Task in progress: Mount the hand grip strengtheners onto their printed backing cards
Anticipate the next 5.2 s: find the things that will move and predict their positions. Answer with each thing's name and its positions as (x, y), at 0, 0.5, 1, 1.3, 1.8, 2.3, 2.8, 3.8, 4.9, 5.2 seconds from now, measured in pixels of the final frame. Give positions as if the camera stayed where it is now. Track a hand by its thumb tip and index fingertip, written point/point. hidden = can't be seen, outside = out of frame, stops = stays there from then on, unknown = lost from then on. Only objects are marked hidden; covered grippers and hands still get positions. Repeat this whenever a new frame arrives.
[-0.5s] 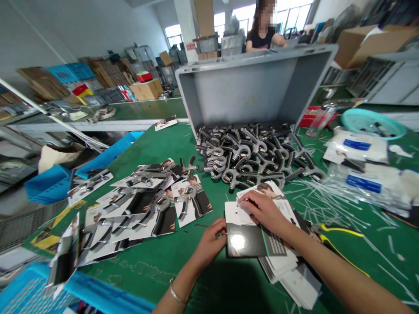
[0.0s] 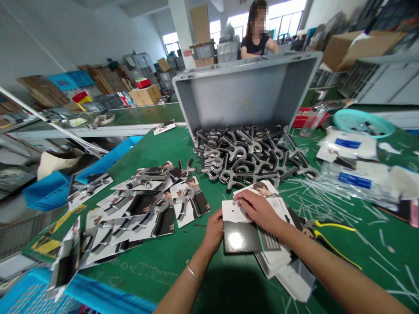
printed backing card: (249, 227) (249, 227) (251, 227) (252, 228) (264, 218) (265, 224) (265, 224) (268, 226) stops
grey and black hand grip strengthener: hidden hidden hidden (304, 164) (304, 164) (313, 163) (262, 216) (264, 217) stops
white zip tie: hidden hidden hidden hidden (269, 235) (284, 242) (284, 242) hidden hidden hidden
left hand: (233, 217)/(234, 208) (232, 217)/(233, 208) (220, 206)/(225, 202) (234, 204)/(234, 200) (248, 234)/(242, 230) (229, 208)/(229, 200) (248, 219)/(249, 211) (257, 210)/(259, 210) stops
right hand: (241, 200)/(235, 201) (243, 205)/(236, 207) (235, 210)/(235, 212) (246, 201)/(243, 203) (288, 180)/(281, 176) (320, 182)/(313, 179) (271, 212)/(266, 211) (262, 208)/(263, 213) (264, 206)/(264, 212) (261, 216)/(270, 225)

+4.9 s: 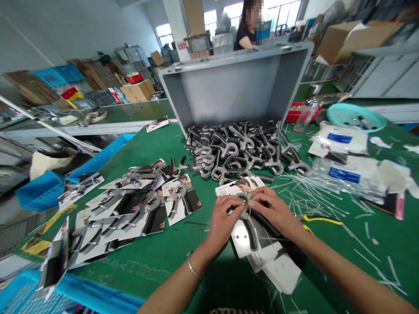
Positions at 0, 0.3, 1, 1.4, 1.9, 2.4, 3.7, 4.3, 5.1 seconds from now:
printed backing card: (252, 222) (251, 223) (250, 224) (250, 224) (245, 217) (246, 226) (261, 218) (259, 215) (258, 214)
grey and black hand grip strengthener: (248, 215) (248, 216) (247, 217) (247, 217) (245, 218) (242, 225) (260, 218) (261, 216) (261, 214)
left hand: (245, 207)/(246, 207) (245, 206)/(246, 208) (242, 207)/(245, 211) (243, 208)/(244, 211) (264, 247)/(264, 251) (232, 241)/(233, 238) (256, 230)/(257, 225) (250, 231)/(253, 230) (254, 232)/(257, 232)
right hand: (250, 203)/(251, 208) (247, 213)/(255, 222) (246, 208)/(250, 217) (247, 212)/(254, 220) (249, 210)/(243, 202) (249, 252)/(253, 248) (260, 231)/(257, 234) (270, 238)/(269, 240) (267, 231)/(268, 234)

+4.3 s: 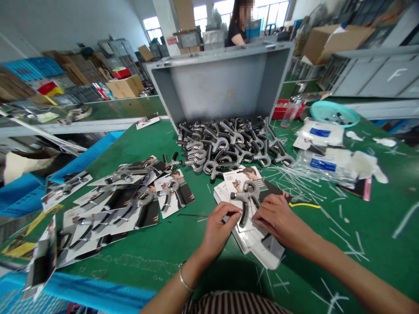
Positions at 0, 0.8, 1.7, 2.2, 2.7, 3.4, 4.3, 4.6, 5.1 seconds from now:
printed backing card: (246, 199) (245, 198) (244, 197) (245, 196) (242, 196) (222, 190) (222, 199) (226, 202) (227, 203)
grey and black hand grip strengthener: (247, 199) (248, 198) (246, 197) (247, 197) (240, 197) (225, 196) (222, 208) (226, 212) (226, 212)
yellow and black cutting pliers: (300, 211) (300, 211) (300, 211) (300, 211) (300, 211) (301, 213) (256, 239) (254, 238) (254, 236)
white zip tie: (247, 212) (248, 213) (245, 217) (246, 220) (233, 219) (233, 215) (221, 226) (221, 231) (221, 231)
left hand: (239, 215)/(242, 214) (243, 215)/(245, 216) (244, 214)/(239, 221) (241, 216)/(240, 223) (231, 217)/(228, 210) (218, 215)/(212, 205) (211, 221)/(207, 214) (214, 226)/(211, 218) (215, 225)/(211, 219)
right hand: (257, 219)/(256, 222) (254, 214)/(255, 217) (251, 218)/(250, 220) (250, 217)/(250, 219) (239, 222)/(237, 226) (297, 219)/(294, 208) (262, 248)/(249, 247) (255, 249)/(252, 255) (251, 245)/(244, 246)

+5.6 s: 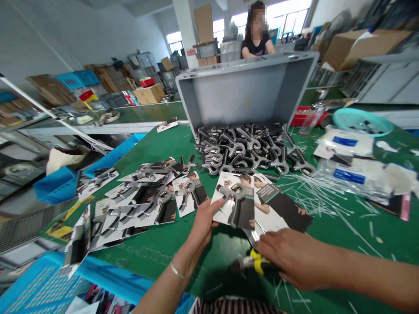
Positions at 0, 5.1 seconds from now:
yellow and black cutting pliers: (259, 261) (319, 231)
stack of printed backing cards: (276, 216) (246, 218)
left hand: (225, 202)/(225, 205) (203, 219)/(201, 210)
right hand: (276, 265)/(264, 259) (252, 216)/(256, 199)

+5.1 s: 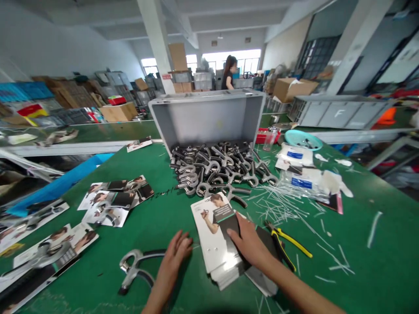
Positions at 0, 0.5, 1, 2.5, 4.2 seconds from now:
stack of printed backing cards: (221, 235) (216, 246) (224, 243) (221, 245) (225, 240)
printed backing card: (219, 230) (215, 244) (224, 239) (220, 243) (227, 234)
left hand: (179, 244)/(177, 234) (210, 242)/(198, 228) (213, 239)/(207, 229) (212, 236)/(202, 224) (231, 241)/(228, 241)
right hand: (229, 232)/(233, 213) (278, 209)/(276, 209) (271, 210)/(266, 205) (228, 225)/(229, 213) (241, 222)/(238, 219)

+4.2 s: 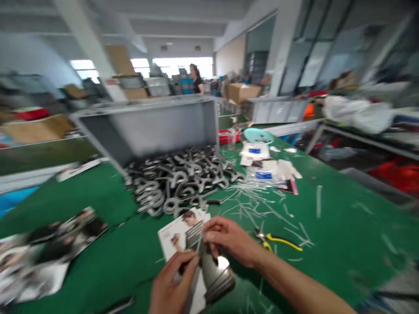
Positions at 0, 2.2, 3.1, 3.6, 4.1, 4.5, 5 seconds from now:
printed backing card: (195, 257) (163, 282) (163, 282) (162, 282) (155, 290) (160, 291) (192, 262)
left hand: (200, 264)/(197, 264) (151, 286)/(154, 278) (152, 296)/(154, 296) (148, 300)/(151, 295) (122, 290)/(137, 276) (148, 294)/(151, 278) (142, 290)/(148, 305)
right hand: (206, 240)/(204, 235) (156, 271)/(156, 273) (165, 267)/(163, 268) (166, 269)/(153, 282) (157, 281)/(156, 288) (198, 240)/(194, 240) (214, 208)/(215, 208)

